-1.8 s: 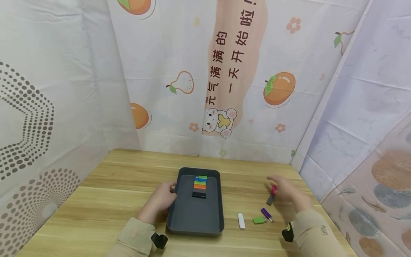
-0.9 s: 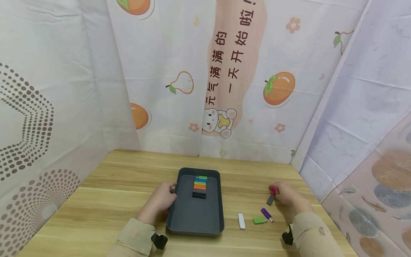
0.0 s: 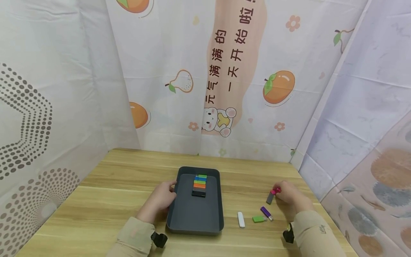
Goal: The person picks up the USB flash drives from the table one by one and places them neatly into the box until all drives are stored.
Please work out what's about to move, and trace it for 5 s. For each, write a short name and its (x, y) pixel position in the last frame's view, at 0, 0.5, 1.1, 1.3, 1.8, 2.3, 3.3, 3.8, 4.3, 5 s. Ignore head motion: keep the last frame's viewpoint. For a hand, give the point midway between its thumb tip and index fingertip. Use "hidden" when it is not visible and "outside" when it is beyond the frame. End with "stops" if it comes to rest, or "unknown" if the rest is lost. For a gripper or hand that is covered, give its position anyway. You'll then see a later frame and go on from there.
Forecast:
pink USB flash drive: (275, 191) (275, 191) (275, 191) (275, 191) (274, 189) (268, 183) (256, 175) (248, 173) (241, 171) (233, 168)
right hand: (276, 195) (278, 196) (278, 195) (278, 194) (276, 193) (266, 188) (255, 179) (248, 176) (241, 174) (231, 173)

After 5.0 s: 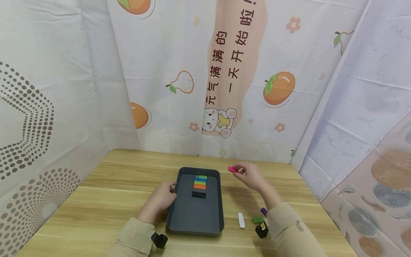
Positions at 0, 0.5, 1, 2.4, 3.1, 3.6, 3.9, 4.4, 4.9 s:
pink USB flash drive: (233, 169) (226, 171) (219, 173) (204, 184) (200, 188) (198, 191) (197, 192) (196, 197) (197, 198)
right hand: (232, 173) (225, 175) (217, 177) (203, 189) (200, 192) (198, 195) (196, 196) (196, 201) (196, 203)

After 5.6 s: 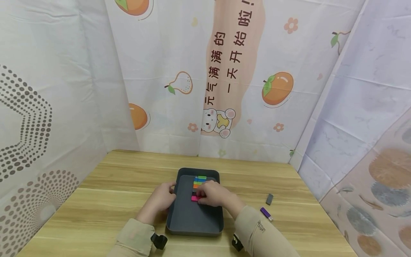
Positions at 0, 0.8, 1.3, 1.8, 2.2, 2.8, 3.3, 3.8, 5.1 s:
right hand: (196, 202) (202, 187) (216, 179) (233, 176) (244, 176) (257, 179) (263, 184) (269, 192) (269, 203)

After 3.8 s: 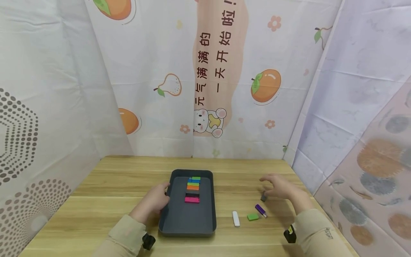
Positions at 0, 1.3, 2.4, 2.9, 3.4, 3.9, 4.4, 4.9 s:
gray USB flash drive: (264, 197) (264, 196) (263, 196) (263, 197) (262, 197) (261, 196) (256, 195) (246, 189)
right hand: (262, 189) (263, 200) (264, 202) (264, 201) (264, 201) (263, 201) (258, 198) (247, 192)

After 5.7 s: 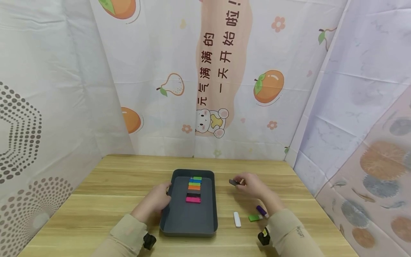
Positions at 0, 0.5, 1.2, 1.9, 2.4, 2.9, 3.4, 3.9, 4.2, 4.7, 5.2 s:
gray USB flash drive: (234, 183) (225, 180) (215, 178) (205, 184) (198, 189) (193, 193) (191, 199) (190, 203) stops
right hand: (234, 187) (225, 184) (214, 182) (204, 187) (198, 193) (194, 198) (192, 204) (191, 206) stops

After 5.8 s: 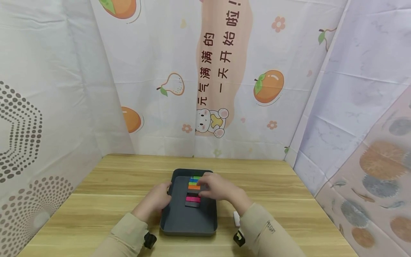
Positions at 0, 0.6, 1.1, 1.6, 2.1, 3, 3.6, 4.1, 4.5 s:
right hand: (196, 193) (212, 180) (228, 177) (240, 180) (247, 189) (259, 209) (261, 213) stops

